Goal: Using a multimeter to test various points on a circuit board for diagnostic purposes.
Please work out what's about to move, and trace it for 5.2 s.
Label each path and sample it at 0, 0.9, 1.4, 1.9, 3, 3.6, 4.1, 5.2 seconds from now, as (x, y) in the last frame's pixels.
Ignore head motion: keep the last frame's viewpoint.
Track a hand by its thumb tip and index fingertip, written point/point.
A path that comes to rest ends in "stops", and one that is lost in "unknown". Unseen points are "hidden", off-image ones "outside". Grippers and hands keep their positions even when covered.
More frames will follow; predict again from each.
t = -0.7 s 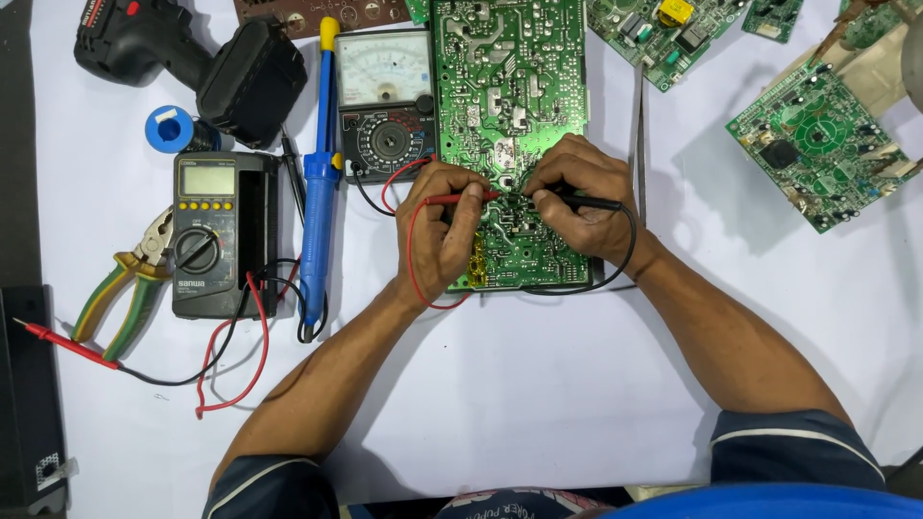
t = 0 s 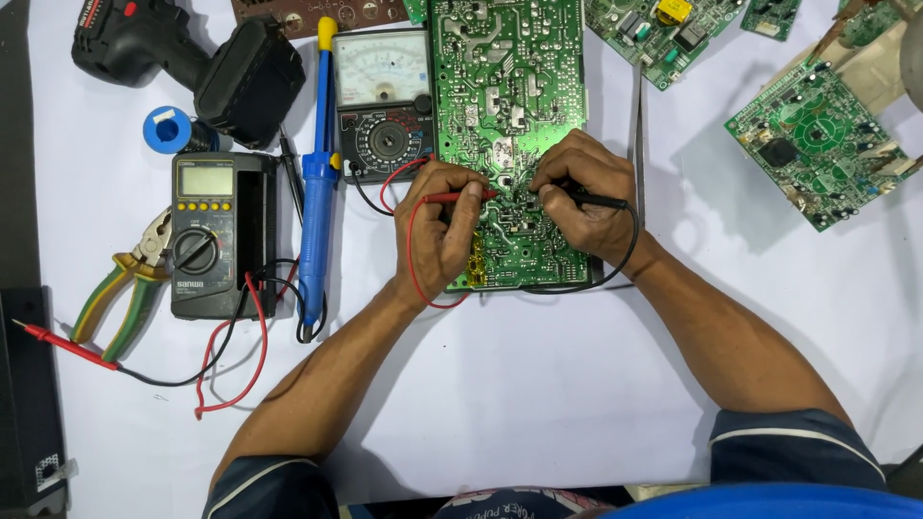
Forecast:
red multimeter probe: (460, 196) (467, 198) (473, 197) (473, 195) (481, 196) (486, 201) (479, 196) (479, 194)
left hand: (474, 186)/(483, 186) (486, 190)/(490, 191) (493, 190)/(500, 188) (491, 188)/(497, 183) (505, 191)/(508, 172) (508, 190)/(514, 170) (502, 190)/(509, 173) (508, 192)/(509, 183)
right hand: (542, 183)/(543, 197) (540, 180)/(541, 195) (547, 173)/(539, 187) (552, 170)/(542, 184) (552, 161)/(542, 169) (558, 153)/(544, 159) (559, 154)/(550, 161) (546, 176)/(546, 158)

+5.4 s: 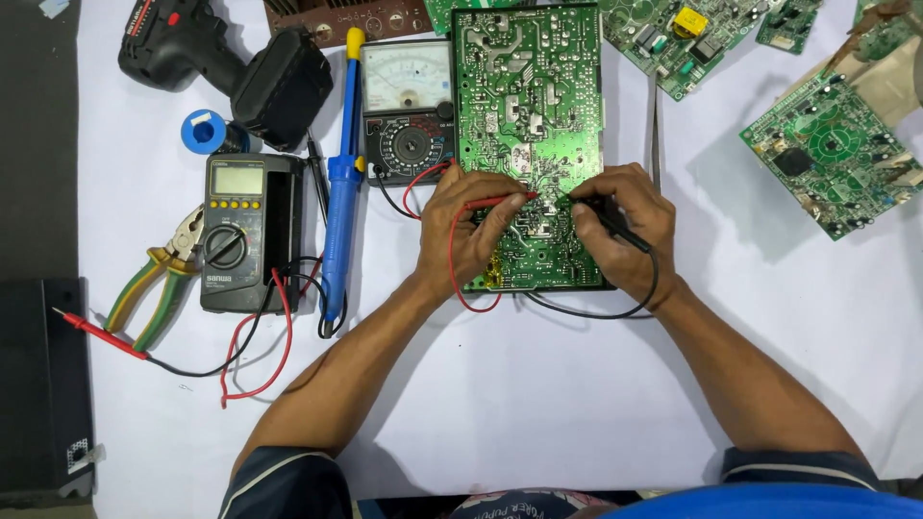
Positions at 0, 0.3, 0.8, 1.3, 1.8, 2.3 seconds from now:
black multimeter probe: (614, 225) (614, 240) (622, 241) (615, 236) (611, 237) (629, 241)
left hand: (524, 199)/(527, 196) (518, 200)/(520, 206) (522, 202)/(522, 208) (515, 195)/(520, 204) (514, 195)/(516, 204) (531, 219)/(531, 224)
right hand: (578, 203)/(576, 194) (571, 217)/(569, 215) (573, 223)/(576, 226) (568, 221)/(570, 225) (566, 219)/(561, 217) (577, 221)/(577, 229)

